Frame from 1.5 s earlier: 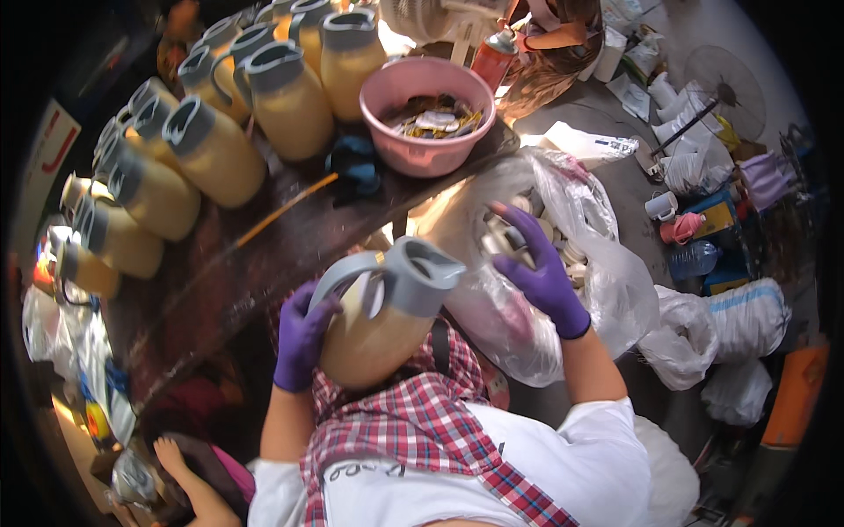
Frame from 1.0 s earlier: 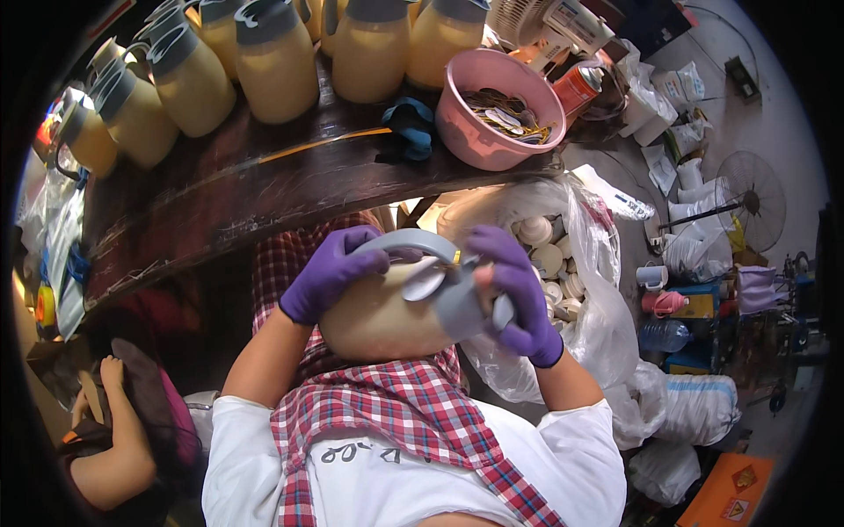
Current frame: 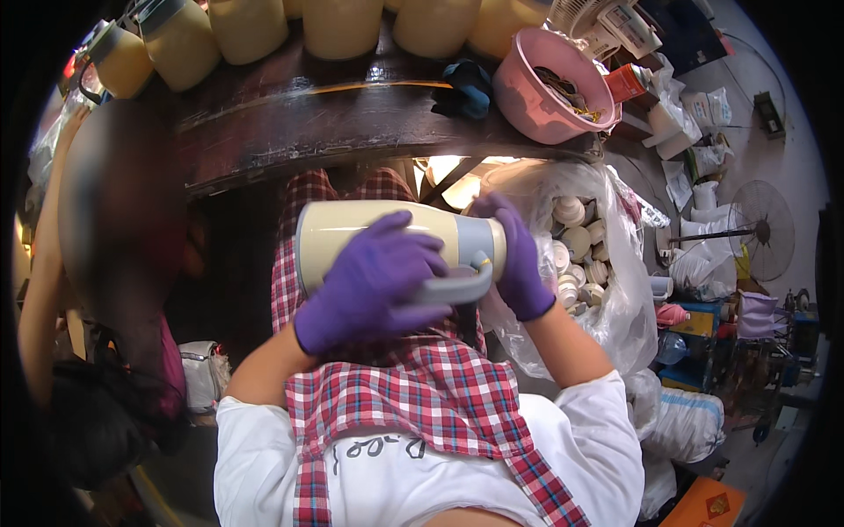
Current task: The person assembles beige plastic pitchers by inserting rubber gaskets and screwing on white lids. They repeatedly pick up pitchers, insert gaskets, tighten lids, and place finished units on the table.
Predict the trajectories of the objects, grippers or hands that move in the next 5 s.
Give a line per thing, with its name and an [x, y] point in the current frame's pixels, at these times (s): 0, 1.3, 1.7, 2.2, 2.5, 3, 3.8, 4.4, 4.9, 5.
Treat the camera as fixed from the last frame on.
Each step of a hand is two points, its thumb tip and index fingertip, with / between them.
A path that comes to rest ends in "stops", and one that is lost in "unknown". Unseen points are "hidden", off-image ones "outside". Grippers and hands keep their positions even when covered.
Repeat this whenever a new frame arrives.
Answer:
beige pitcher with grey handle: [393, 248] [153, 149] [103, 115] stops
beige pitcher with grey handle: [179, 43] [179, 43] [179, 43] [170, 52] [165, 120] [250, 78] stops
round white pitcher lid: [498, 249] [104, 51] [74, 91] stops
round tag with gold string: hidden hidden hidden hidden hidden [569, 58] [387, 145] [372, 85] [267, 3] [219, 25]
left hand: [434, 301]/[430, 270] [140, 247]/[140, 213] [112, 152]/[94, 157] [132, 48]/[128, 49] [100, 119]/[106, 112] [154, 132]/[163, 111] [338, 157]/[355, 155] [325, 155]/[333, 152] [201, 112]/[220, 95] [175, 120]/[190, 96]
right hand: [494, 227]/[488, 194] [442, 206]/[429, 193] [408, 250]/[397, 242] [422, 241]/[407, 227] [578, 93]/[567, 77] [565, 55]/[564, 54] [408, 148]/[398, 134] [379, 83]/[376, 87] outside [240, 16]/[235, 9]

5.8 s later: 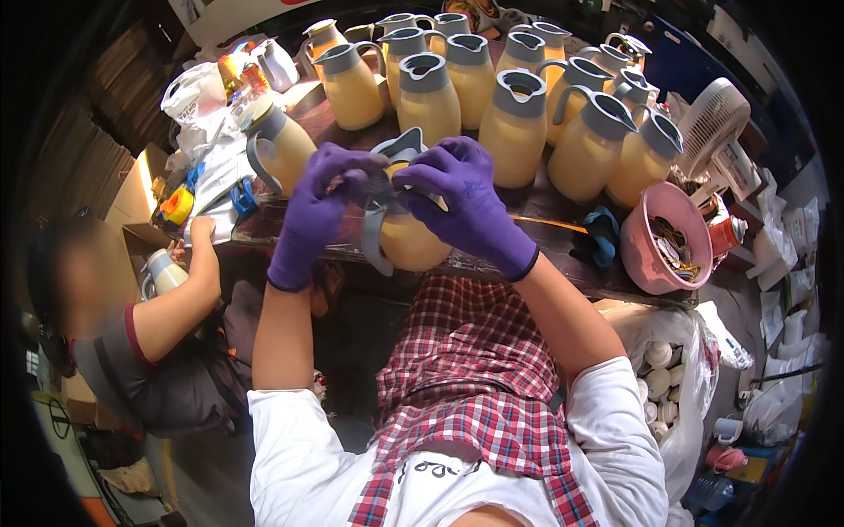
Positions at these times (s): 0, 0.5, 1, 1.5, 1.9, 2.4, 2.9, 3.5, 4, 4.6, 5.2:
beige pitcher with grey handle: [410, 217] [410, 217] [455, 293] [475, 332] [461, 329] [452, 340] [474, 338] [433, 330] [474, 330] [443, 279] [292, 136]
round white pitcher lid: hidden hidden hidden [526, 298] [480, 300] [485, 330] [521, 320] [522, 319] [522, 317] [510, 250] [265, 99]
round tag with gold string: [393, 182] [425, 233] [452, 277] [475, 315] [466, 310] [466, 323] [524, 318] [472, 331] [514, 324] [459, 294] hidden
left hand: [360, 181]/[367, 163] [329, 221]/[319, 200] [406, 291]/[393, 260] [466, 330]/[463, 305] [460, 324]/[457, 298] [443, 349]/[436, 333] [481, 334]/[469, 321] [449, 307]/[466, 311] [467, 354]/[465, 340] [436, 337]/[433, 318] [312, 166]/[280, 158]
right hand: [408, 198]/[402, 180] [552, 300]/[555, 285] [615, 387]/[636, 376] [519, 340]/[553, 307] [541, 374]/[538, 336] [508, 353]/[485, 307] [536, 317]/[543, 269] [455, 408]/[423, 391] [537, 316]/[518, 293] [547, 270]/[533, 241] [515, 340]/[507, 330]

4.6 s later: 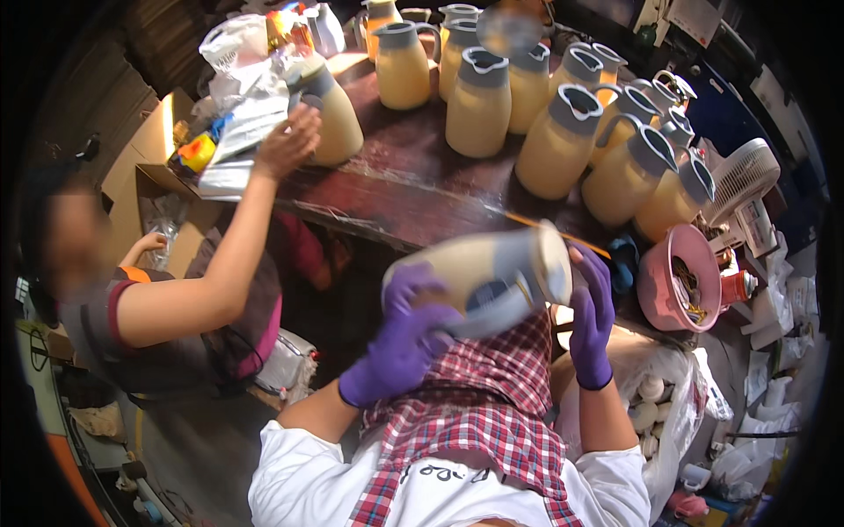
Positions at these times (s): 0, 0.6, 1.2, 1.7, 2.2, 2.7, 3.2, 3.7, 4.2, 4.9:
beige pitcher with grey handle: [475, 279] [330, 103] stops
beige pitcher with grey handle: [402, 67] [402, 67] [379, 78] [476, 184] [483, 181] stops
round white pitcher lid: [554, 263] [313, 57] stops
round tag with gold string: hidden hidden hidden hidden hidden hidden hidden [709, 249] [574, 291] [541, 204]
left hand: [458, 338]/[456, 318] [347, 137]/[316, 123] [311, 65]/[309, 64] [436, 160]/[444, 134] [412, 259]/[420, 242] [524, 343]/[539, 338] [525, 346]/[538, 341] [535, 343]/[549, 340] [556, 283]/[565, 277] [448, 234]/[465, 226]
right hand: [576, 288]/[567, 257] [520, 350]/[513, 339] [509, 348]/[505, 334] [677, 267]/[671, 254] [692, 257]/[693, 267] [673, 266]/[668, 256] [666, 275]/[662, 264] [716, 249]/[714, 243] [589, 291]/[582, 269] [547, 213]/[543, 207]

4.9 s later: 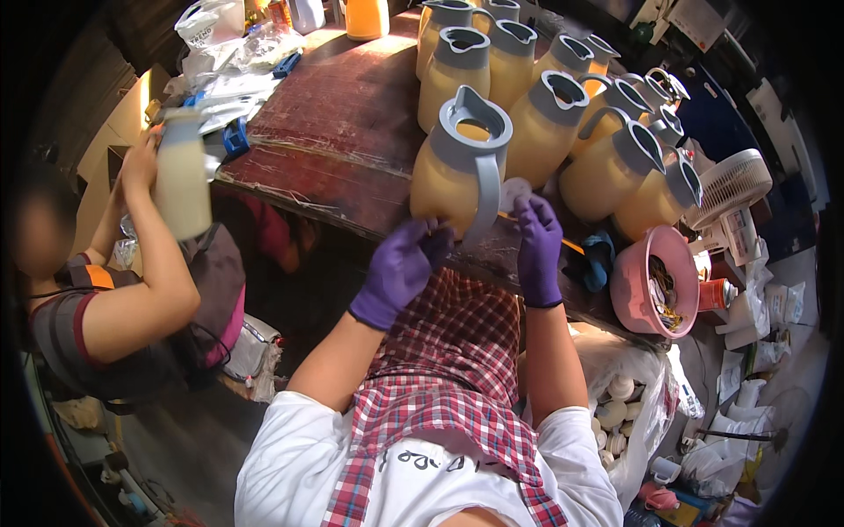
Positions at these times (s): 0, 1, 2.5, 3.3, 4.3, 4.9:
beige pitcher with grey handle: [459, 165] [459, 165] [430, 164] [489, 341] [472, 348] [442, 355]
round white pitcher lid: hidden hidden hidden [624, 414] [559, 364] hidden
round tag with gold string: [514, 195] [477, 135] hidden [523, 345] [493, 343] [494, 349]
left hand: [414, 223]/[431, 215] [458, 155]/[470, 135] [418, 166]/[400, 133] [446, 347]/[451, 304] [460, 319]/[463, 306] [447, 297]/[454, 305]
right hand: [520, 204]/[516, 198] [480, 140]/[477, 124] [616, 454]/[624, 446] [616, 424]/[626, 420] [541, 355]/[536, 335] [471, 392]/[469, 350]

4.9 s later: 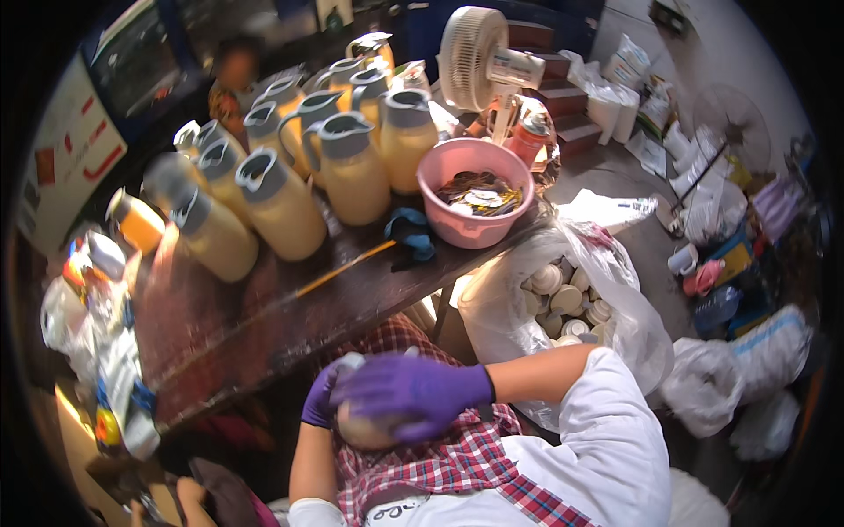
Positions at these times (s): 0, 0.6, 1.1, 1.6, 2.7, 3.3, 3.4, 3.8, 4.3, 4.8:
beige pitcher with grey handle: [373, 415] [408, 401] [422, 401] [213, 354] [151, 316] stops
beige pitcher with grey handle: [215, 236] [215, 236] [215, 236] [215, 236] [215, 236] [220, 269] [236, 291] [242, 299] stops
round white pitcher lid: hidden hidden [475, 358] [175, 283] hidden [113, 301] stops
round tag with gold string: [393, 378] [397, 382] [437, 383] hidden hidden hidden hidden hidden hidden hidden
round tag with gold string: hidden hidden hidden hidden hidden [488, 174] [490, 155] [403, 240] [356, 295] [267, 247]
left hand: [343, 374]/[362, 370] [359, 386]/[355, 384] [384, 392]/[379, 385] [198, 413]/[198, 395] [178, 269]/[163, 259] [175, 268]/[178, 261] [183, 287]/[190, 278] [271, 360]/[267, 329] [306, 362]/[307, 353] [238, 313]/[221, 297]
right hand: [398, 425]/[355, 404] [427, 366]/[410, 338] [451, 340]/[428, 332] [403, 324]/[388, 319] [473, 206]/[459, 194] [487, 172]/[483, 169] [495, 160]/[489, 154] [407, 238]/[389, 240] [359, 292]/[357, 293] [274, 255]/[269, 249]

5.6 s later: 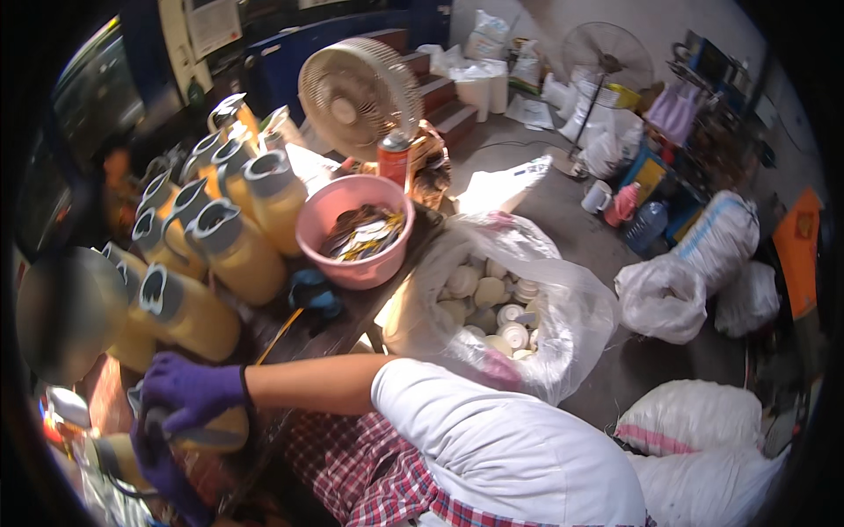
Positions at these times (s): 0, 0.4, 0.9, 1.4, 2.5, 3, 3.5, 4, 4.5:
beige pitcher with grey handle: [204, 424] [204, 424] [204, 424] [223, 430] [398, 433] [388, 444] [350, 421] [362, 422] [351, 437]
round white pitcher lid: hidden hidden hidden hidden [396, 416] [382, 410] [375, 385] [393, 382] [390, 411]
left hand: [155, 425]/[144, 409] [118, 433]/[108, 420] [169, 454]/[153, 444] [228, 455]/[215, 445] [318, 422]/[328, 411] [315, 432]/[311, 431] [358, 454]/[337, 441] [372, 452]/[363, 436] [362, 447]/[351, 434]
right hand: [176, 421]/[151, 398] [173, 422]/[173, 418] [421, 335]/[412, 328] [473, 360]/[473, 344] [405, 429]/[378, 406] [381, 412]/[347, 380] [356, 374]/[337, 356] [372, 370]/[355, 357] [362, 384]/[348, 373]

